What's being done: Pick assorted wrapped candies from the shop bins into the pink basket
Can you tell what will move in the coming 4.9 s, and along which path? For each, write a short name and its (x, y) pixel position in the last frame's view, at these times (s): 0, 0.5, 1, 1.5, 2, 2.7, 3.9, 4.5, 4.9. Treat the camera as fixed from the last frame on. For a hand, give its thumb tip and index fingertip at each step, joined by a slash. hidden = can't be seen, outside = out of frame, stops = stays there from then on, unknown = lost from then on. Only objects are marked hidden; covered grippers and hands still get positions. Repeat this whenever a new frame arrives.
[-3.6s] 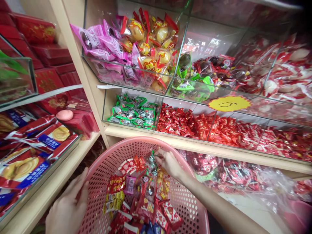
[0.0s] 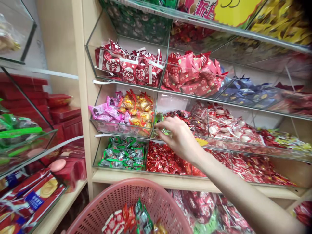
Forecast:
yellow wrapped candy: hidden (150, 121) (155, 176) outside outside outside stops
right hand: (158, 132)/(154, 130) (143, 121)/(147, 127) (163, 172)/(166, 178) outside (167, 231)/(167, 232) outside outside outside outside

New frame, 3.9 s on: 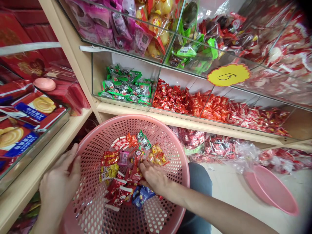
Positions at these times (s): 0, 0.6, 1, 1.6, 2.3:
red and white patterned candy packet: (164, 179) (164, 179) (164, 179) (158, 190) (163, 193)
right hand: (142, 183)/(140, 170) (138, 182)/(136, 172) (155, 167)/(153, 171) (157, 188)/(150, 180) (161, 189)/(155, 178)

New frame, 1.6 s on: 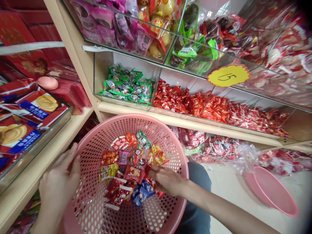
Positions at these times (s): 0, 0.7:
red and white patterned candy packet: (158, 188) (164, 192)

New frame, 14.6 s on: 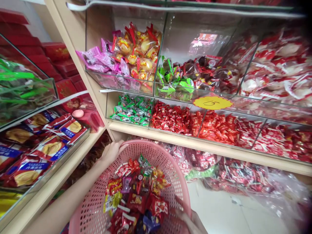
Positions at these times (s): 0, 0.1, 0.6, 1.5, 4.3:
pink perforated basket: (133, 194) (133, 196) (133, 202) (143, 170) (141, 152)
left hand: (127, 146)/(123, 149) (128, 146)/(124, 148) (131, 147)/(126, 147) (128, 147)/(127, 147) (120, 150)/(122, 147)
right hand: (179, 210)/(173, 199) (177, 205)/(171, 197) (169, 190)/(162, 180) (125, 63)/(124, 66) (138, 40)/(130, 27)

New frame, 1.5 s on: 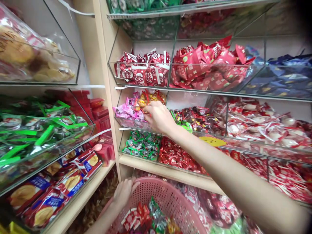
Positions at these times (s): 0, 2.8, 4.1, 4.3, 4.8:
pink perforated basket: (152, 216) (150, 190) (144, 206) (146, 208) (146, 226)
pink-purple wrapped candy: (121, 110) (121, 110) (120, 110) (119, 108) (119, 104)
left hand: (137, 182)/(135, 183) (128, 185)/(130, 182) (129, 185)/(129, 183) (130, 185)/(129, 185) (131, 186)/(128, 186)
right hand: (146, 114)/(144, 115) (154, 99)/(148, 92) (121, 111)/(117, 108) (118, 110)/(116, 106) (120, 106)/(115, 101)

